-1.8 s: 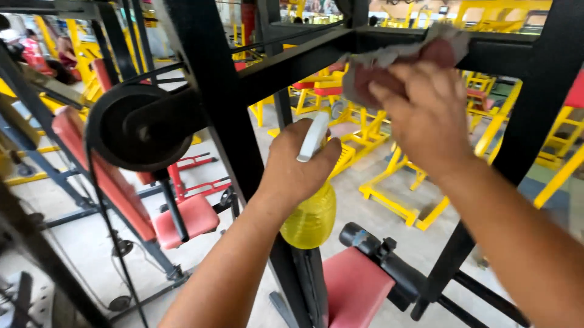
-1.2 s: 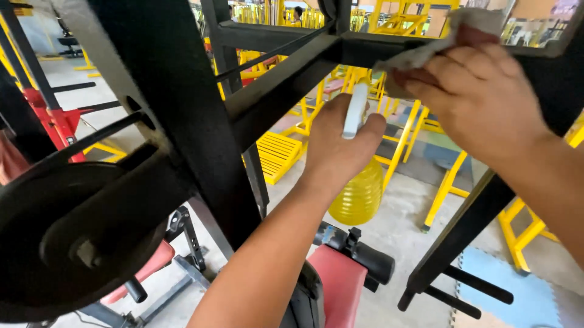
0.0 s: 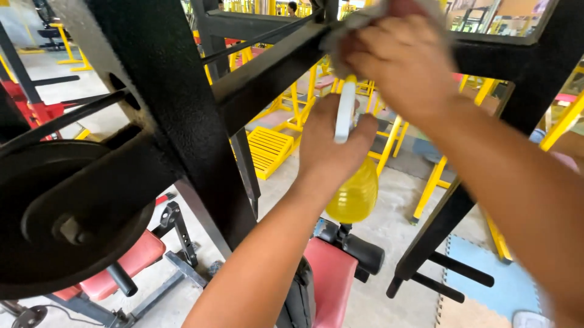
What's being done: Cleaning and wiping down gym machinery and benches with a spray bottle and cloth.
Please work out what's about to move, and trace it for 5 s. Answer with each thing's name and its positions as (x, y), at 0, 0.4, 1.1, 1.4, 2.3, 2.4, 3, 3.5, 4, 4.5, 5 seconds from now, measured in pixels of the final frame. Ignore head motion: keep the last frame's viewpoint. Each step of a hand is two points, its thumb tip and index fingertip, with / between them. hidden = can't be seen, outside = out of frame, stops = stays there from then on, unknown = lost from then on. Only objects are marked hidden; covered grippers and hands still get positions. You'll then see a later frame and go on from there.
yellow spray bottle with white trigger head: (352, 175) (335, 184) (314, 193) (325, 196) (468, 199) (457, 205) (372, 280) (378, 264) (356, 297) (350, 324) outside
grey and maroon cleaning cloth: (383, 32) (397, 35) (363, 35) (349, 43) hidden hidden (413, 247) (441, 145) (388, 272) (366, 272) (238, 231)
left hand: (368, 117)/(353, 111) (349, 129)/(335, 121) (325, 133)/(312, 125) (338, 136)/(327, 131) (523, 134)/(504, 120) (506, 147)/(489, 129) (394, 246)/(389, 238) (394, 231)/(390, 223) (369, 265)/(364, 258) (362, 292)/(357, 284) (262, 317)/(255, 303)
right hand: (373, 76)/(358, 63) (368, 81)/(361, 69) (331, 57)/(326, 36) (333, 81)/(326, 62) outside outside (392, 253)/(391, 249) (444, 158)/(443, 139) (379, 286)/(373, 279) (365, 299)/(362, 283) (251, 247)/(244, 228)

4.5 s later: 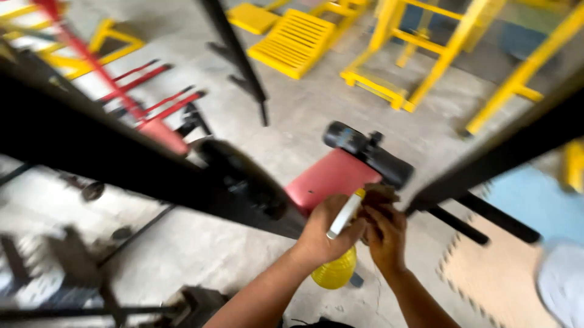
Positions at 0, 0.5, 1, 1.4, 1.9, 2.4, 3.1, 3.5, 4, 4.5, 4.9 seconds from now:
yellow spray bottle with white trigger head: (338, 253) (228, 273) (232, 281) (230, 271) (250, 297) (251, 313) outside outside outside outside outside
grey and maroon cleaning cloth: (378, 199) (213, 141) (305, 212) (204, 137) (285, 232) (295, 235) outside (169, 168) (199, 296) outside outside
left hand: (360, 225)/(356, 216) (231, 239)/(225, 224) (238, 246)/(233, 236) (227, 241)/(223, 229) (255, 272)/(250, 262) (254, 285)/(250, 278) (133, 290)/(127, 274) (130, 304)/(125, 292) outside outside outside
right hand: (369, 224)/(370, 209) (230, 161)/(219, 139) (296, 223)/(298, 214) (214, 178)/(211, 160) (280, 245)/(282, 241) (292, 235)/(295, 230) outside (160, 206)/(162, 191) (204, 296)/(195, 292) outside outside

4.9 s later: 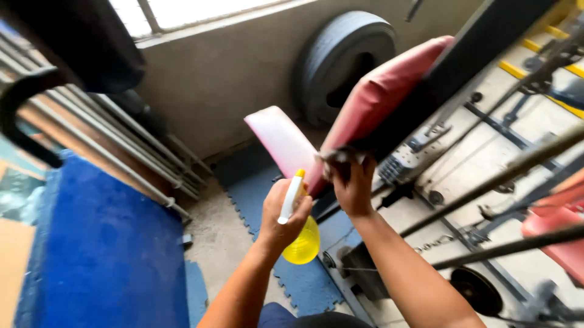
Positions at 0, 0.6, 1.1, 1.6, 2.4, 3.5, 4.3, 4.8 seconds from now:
yellow spray bottle with white trigger head: (298, 228) (104, 188) (6, 162) outside outside outside outside outside
grey and maroon cleaning cloth: (342, 159) outside (149, 94) outside outside outside outside (93, 11)
left hand: (306, 197)/(303, 184) (116, 148)/(106, 131) (16, 111)/(12, 92) outside outside outside outside outside
right hand: (336, 169)/(348, 154) (166, 47)/(142, 3) (134, 115)/(124, 97) outside outside outside (67, 9)/outside (95, 46)/(95, 3)

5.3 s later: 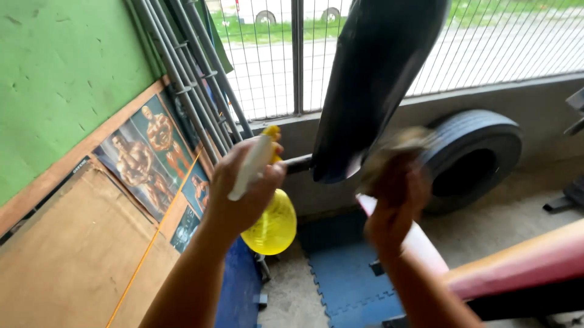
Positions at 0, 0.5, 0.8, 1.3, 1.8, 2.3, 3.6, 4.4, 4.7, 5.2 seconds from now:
yellow spray bottle with white trigger head: (266, 205) (231, 213) (228, 210) (226, 221) (219, 226) (215, 231) (224, 221) (222, 249) (291, 236) (347, 231)
grey and maroon cleaning cloth: (394, 162) (362, 142) (297, 154) (288, 134) (256, 189) (285, 145) (298, 127) (329, 101) (451, 31) (486, 8)
left hand: (276, 164)/(272, 141) (237, 179)/(236, 163) (232, 182)/(230, 165) (235, 190)/(232, 175) (221, 196)/(218, 182) (219, 207)/(215, 191) (229, 196)/(225, 178) (229, 216)/(228, 190) (313, 206)/(313, 180) (370, 203)/(371, 177)
right hand: (373, 189)/(390, 165) (352, 166)/(348, 154) (302, 184)/(295, 164) (269, 171)/(257, 158) (252, 218)/(237, 209) (308, 145)/(293, 134) (277, 165)/(269, 140) (354, 144)/(331, 115) (421, 105)/(417, 77) (452, 74)/(466, 41)

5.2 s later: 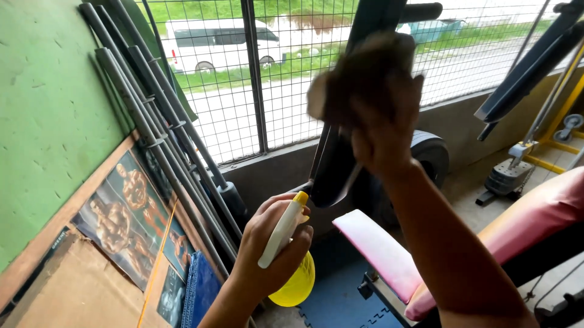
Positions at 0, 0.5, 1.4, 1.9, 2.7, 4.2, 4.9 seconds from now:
yellow spray bottle with white trigger head: (290, 261) (294, 250) (311, 234) (319, 210) (340, 171) (367, 86) (372, 162)
grey and maroon cleaning cloth: (360, 80) (320, 200) (330, 169) (426, 67) (362, 17) hidden outside
left hand: (306, 231)/(305, 209) (306, 217)/(302, 201) (319, 197)/(312, 179) (331, 180)/(329, 160) (372, 119)/(366, 96) outside (438, 105)/(416, 98)
right hand: (354, 125)/(354, 102) (309, 227)/(302, 220) (315, 193)/(324, 181) (380, 96)/(400, 70) (355, 47)/(364, 12) outside (476, 76)/(464, 76)

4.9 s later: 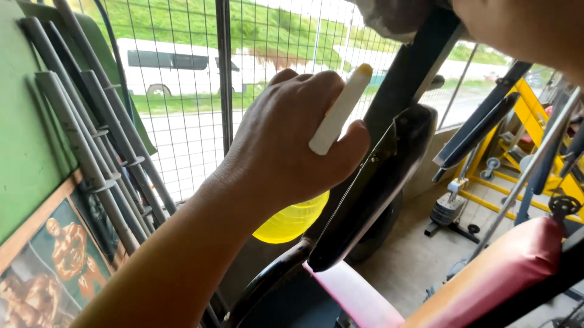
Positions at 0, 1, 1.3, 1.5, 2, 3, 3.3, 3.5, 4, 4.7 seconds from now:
yellow spray bottle with white trigger head: (299, 187) (373, 290) outside (583, 314) outside outside outside (580, 283) outside (511, 293)
grey and maroon cleaning cloth: (397, 16) outside outside outside outside outside outside outside outside outside
left hand: (360, 127)/(339, 119) (413, 265)/(410, 236) (558, 312)/(543, 296) outside outside outside outside outside outside (565, 286)/(540, 274)

